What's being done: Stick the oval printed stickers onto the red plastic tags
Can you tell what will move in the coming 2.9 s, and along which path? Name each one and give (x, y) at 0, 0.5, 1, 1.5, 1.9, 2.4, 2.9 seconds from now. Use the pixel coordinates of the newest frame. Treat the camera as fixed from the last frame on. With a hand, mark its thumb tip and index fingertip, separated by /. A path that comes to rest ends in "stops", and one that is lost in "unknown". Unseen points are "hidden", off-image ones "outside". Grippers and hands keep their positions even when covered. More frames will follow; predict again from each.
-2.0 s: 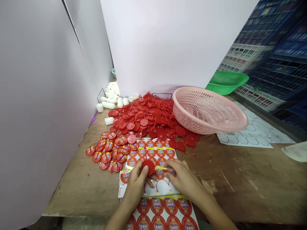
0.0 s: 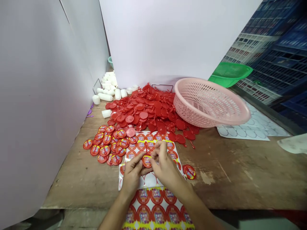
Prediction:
red plastic tag: (147, 162) (147, 161) (147, 163) (146, 167) (126, 156) hidden hidden
oval printed sticker: (147, 162) (147, 161) (147, 163) (147, 167) (126, 156) hidden hidden
partly used sticker sheet: (150, 160) (150, 160) (150, 160) (150, 160) (150, 160) (150, 160) (142, 155)
left hand: (145, 160)/(145, 152) (145, 159)/(146, 151) (148, 160)/(146, 154) (149, 161)/(148, 163) (124, 148)/(125, 144) (139, 165)/(146, 151) (136, 160)/(135, 146)
right hand: (153, 158)/(153, 149) (153, 158)/(152, 150) (149, 159)/(148, 153) (148, 162)/(145, 161) (150, 159)/(146, 162) (190, 170)/(184, 163) (178, 133)/(171, 129)

